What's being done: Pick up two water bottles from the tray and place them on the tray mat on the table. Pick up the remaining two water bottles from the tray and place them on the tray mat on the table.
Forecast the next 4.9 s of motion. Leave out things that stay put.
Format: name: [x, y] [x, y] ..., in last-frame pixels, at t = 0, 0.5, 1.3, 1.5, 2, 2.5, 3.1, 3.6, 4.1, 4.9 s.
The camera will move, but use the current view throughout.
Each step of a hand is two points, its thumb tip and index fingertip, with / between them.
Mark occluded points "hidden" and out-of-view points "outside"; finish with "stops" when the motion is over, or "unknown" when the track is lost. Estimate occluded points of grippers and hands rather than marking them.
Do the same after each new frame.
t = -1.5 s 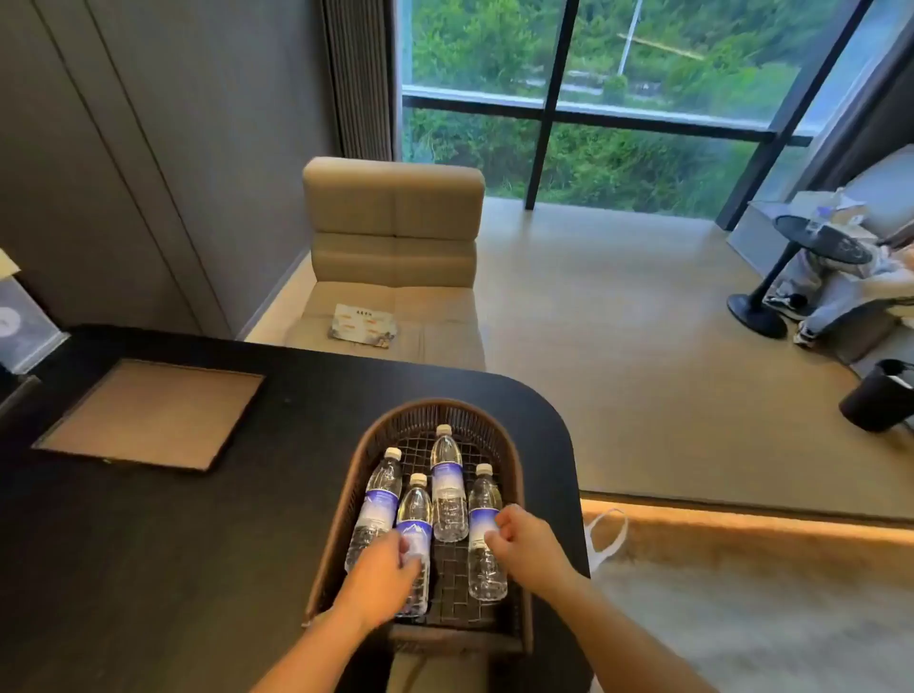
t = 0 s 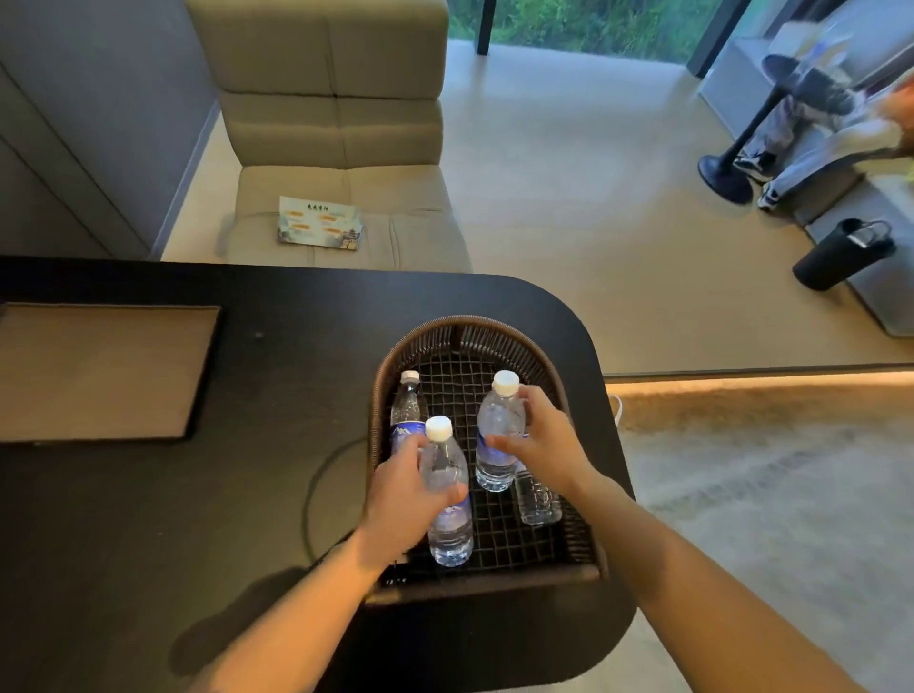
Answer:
clear water bottle with blue label: [447, 493] [311, 458] outside outside [3, 294] stops
clear water bottle with blue label: [498, 432] [396, 436] [67, 346] [44, 333] [38, 291] stops
clear water bottle with blue label: [408, 429] [408, 429] [408, 429] [408, 429] [408, 429] [408, 429] [408, 429] [408, 429] [406, 421] [448, 445]
clear water bottle with blue label: [536, 489] [536, 489] [536, 489] [536, 489] [536, 489] [536, 489] [536, 489] [536, 489] [526, 447] [490, 462]
left hand: [467, 491]/[442, 451] [318, 486]/[281, 420] outside outside outside outside [66, 484]/[65, 464] [328, 534]/[322, 500] [451, 454]/[407, 415] [464, 412]/[446, 405]
right hand: [488, 441]/[504, 399] [368, 463]/[395, 398] [5, 358]/[39, 306] outside/[11, 294] outside/[3, 255] outside/[31, 267] [159, 455]/[200, 421] [419, 535]/[448, 519] [501, 470]/[523, 456] [471, 432]/[487, 424]

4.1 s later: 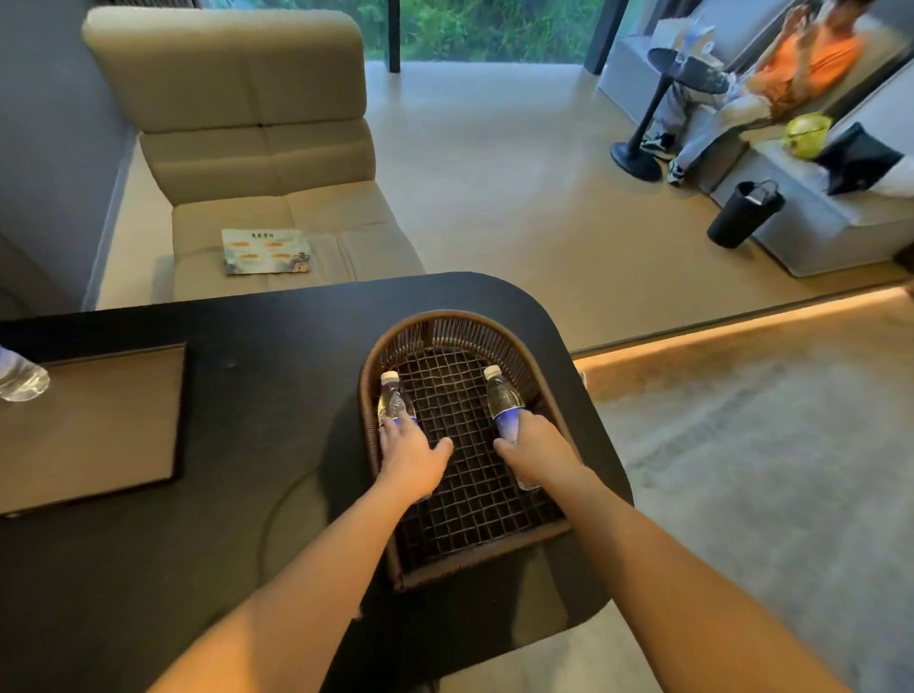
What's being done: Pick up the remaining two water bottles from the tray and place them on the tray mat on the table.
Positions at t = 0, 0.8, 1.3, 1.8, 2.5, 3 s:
clear water bottle with blue label: [396, 417] [438, 435] [445, 449] [317, 473] outside outside
clear water bottle with blue label: [510, 423] [478, 449] [488, 435] [404, 420] [139, 452] [71, 416]
left hand: [446, 437]/[397, 411] [448, 399]/[430, 396] [467, 442]/[440, 410] [339, 483]/[308, 439] outside outside
right hand: [494, 442]/[511, 427] [458, 416]/[472, 407] [477, 443]/[485, 404] [361, 480]/[381, 418] outside/[14, 444] outside

